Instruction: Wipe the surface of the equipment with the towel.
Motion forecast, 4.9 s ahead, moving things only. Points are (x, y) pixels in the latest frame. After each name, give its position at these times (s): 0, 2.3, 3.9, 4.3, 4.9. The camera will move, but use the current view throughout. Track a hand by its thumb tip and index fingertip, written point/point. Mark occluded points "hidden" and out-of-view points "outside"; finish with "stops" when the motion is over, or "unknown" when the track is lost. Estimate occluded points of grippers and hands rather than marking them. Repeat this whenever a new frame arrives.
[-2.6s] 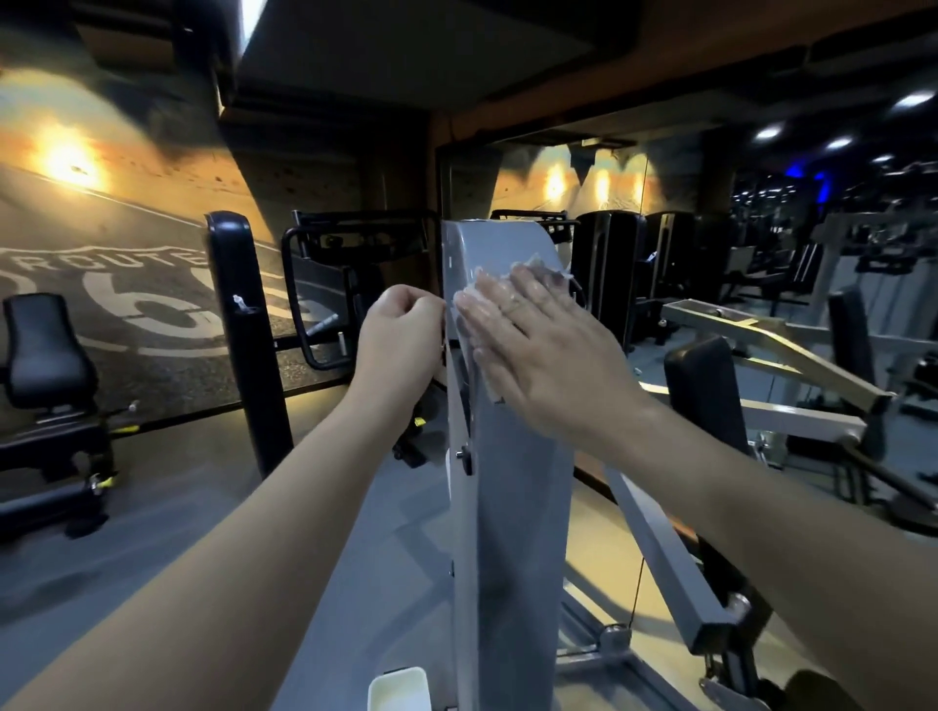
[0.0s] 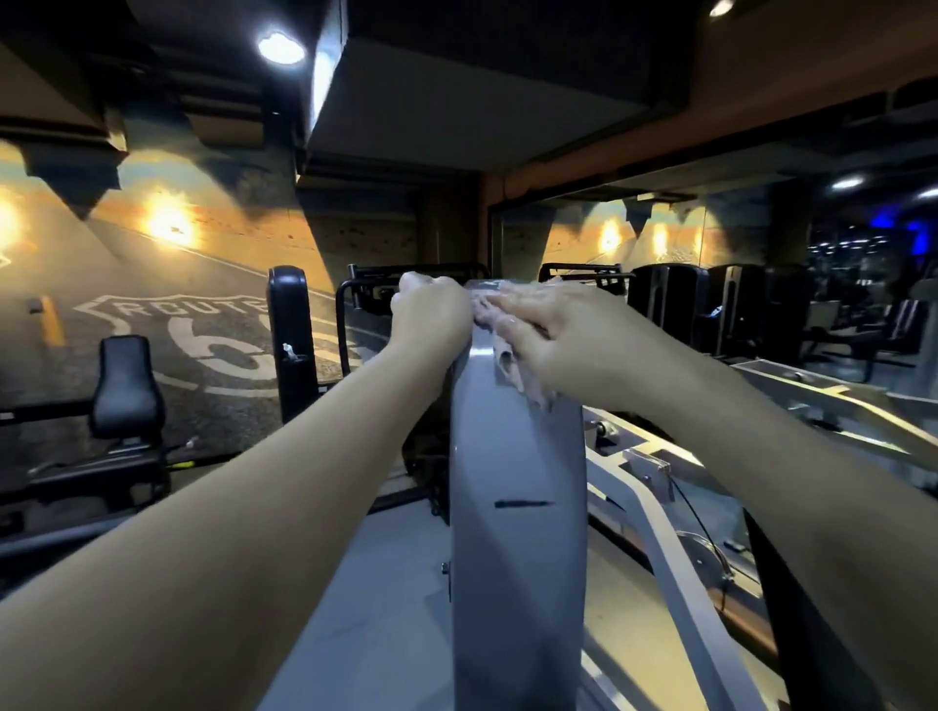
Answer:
small pale towel: (513, 356) (569, 335) (609, 512) (548, 454) (549, 466)
left hand: (449, 293)/(447, 299) (545, 346)/(524, 326) (503, 340)/(486, 350) unknown
right hand: (500, 311)/(481, 286) (591, 331)/(575, 283) (597, 486)/(574, 476) (519, 412)/(501, 427) (529, 421)/(530, 437)

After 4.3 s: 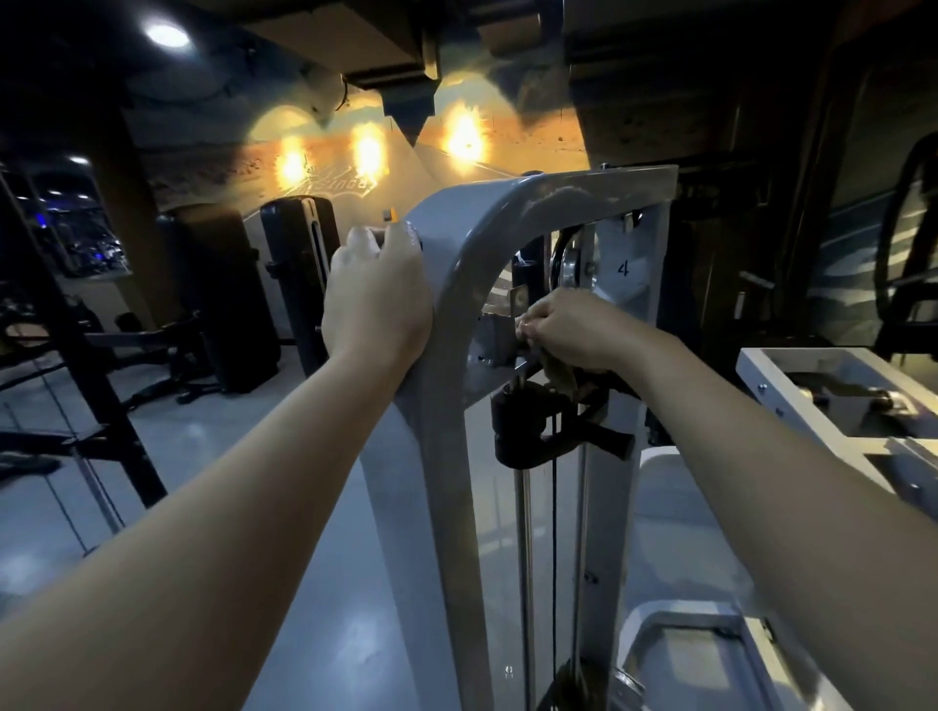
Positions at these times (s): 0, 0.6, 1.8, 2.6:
small pale towel: (558, 375) (556, 388) (542, 348) (558, 380)
right hand: (522, 321)/(512, 335) (545, 335)/(541, 352) (533, 328)/(531, 334) (574, 362)/(532, 346)

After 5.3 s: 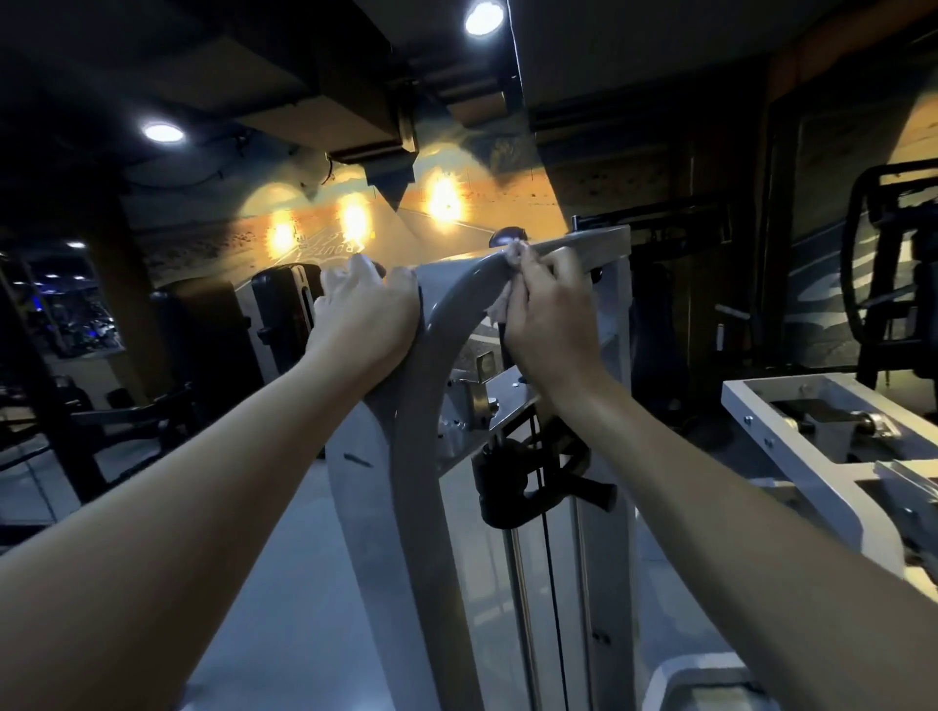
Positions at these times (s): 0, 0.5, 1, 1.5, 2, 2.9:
small pale towel: (506, 289) (489, 294) (529, 261) (548, 282) (522, 264) (530, 259)
left hand: (403, 264)/(382, 270) (466, 270)/(427, 268) (459, 269)/(426, 269) stops
right hand: (526, 264)/(522, 243) (512, 313)/(506, 267) (536, 263)/(531, 240) (557, 274)/(545, 273) (543, 268)/(537, 251) (534, 267)/(532, 278)

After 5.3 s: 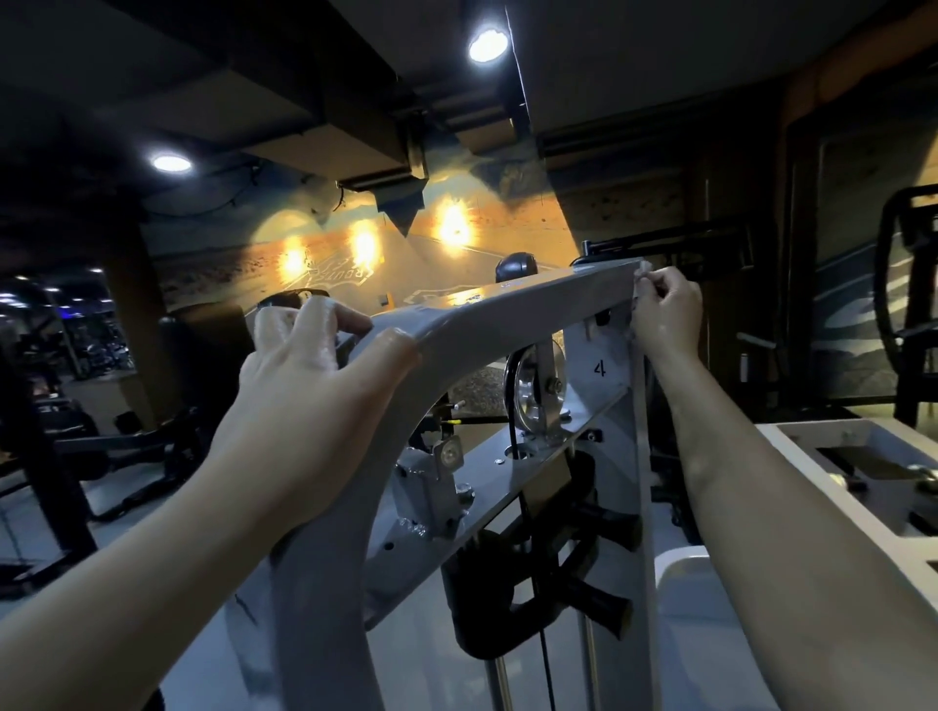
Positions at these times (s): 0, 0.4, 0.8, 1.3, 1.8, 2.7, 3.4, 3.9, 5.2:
small pale towel: (640, 287) (641, 306) (640, 308) (630, 262) (507, 305) (242, 498) (185, 561) (353, 355) (410, 306)
right hand: (642, 275)/(638, 287) (642, 291)/(638, 301) (644, 296)/(639, 305) (630, 258)/(628, 268) (507, 325)/(503, 327) (303, 527)/(264, 507) (226, 596)/(205, 584) (372, 309)/(355, 298) (389, 310)/(408, 324)

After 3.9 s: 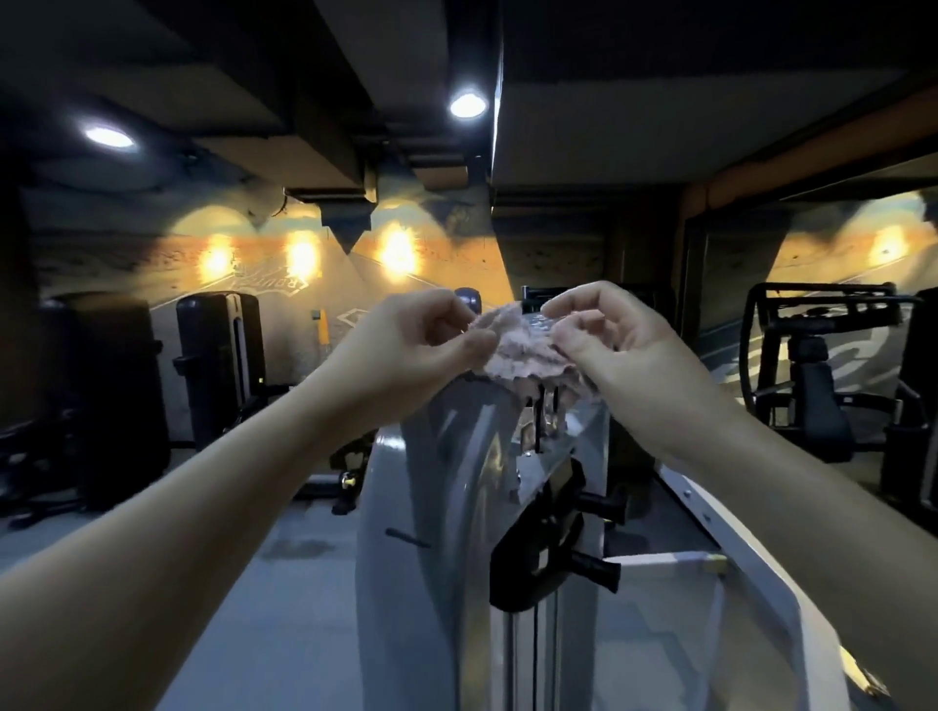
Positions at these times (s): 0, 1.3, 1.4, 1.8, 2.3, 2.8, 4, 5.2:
small pale towel: (525, 352) (529, 325) (529, 321) (510, 331) (469, 318) (464, 318) (514, 306) (480, 311)
right hand: (549, 324)/(539, 316) (509, 326)/(523, 338) (505, 325)/(519, 333) (482, 322)/(503, 329) (461, 318)/(475, 328) (458, 322)/(467, 332) (509, 311)/(504, 319) (481, 311)/(484, 318)

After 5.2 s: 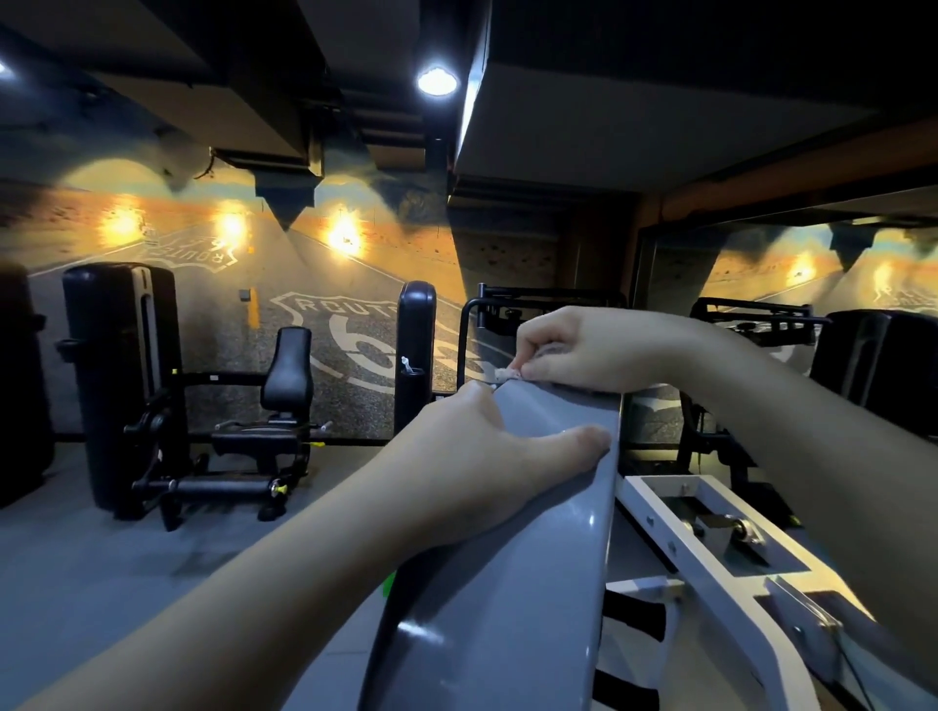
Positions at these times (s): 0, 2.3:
small pale towel: (509, 374) (582, 368)
left hand: (616, 433)/(529, 422) (511, 351)/(517, 347)
right hand: (510, 374)/(515, 385) (571, 352)/(585, 395)

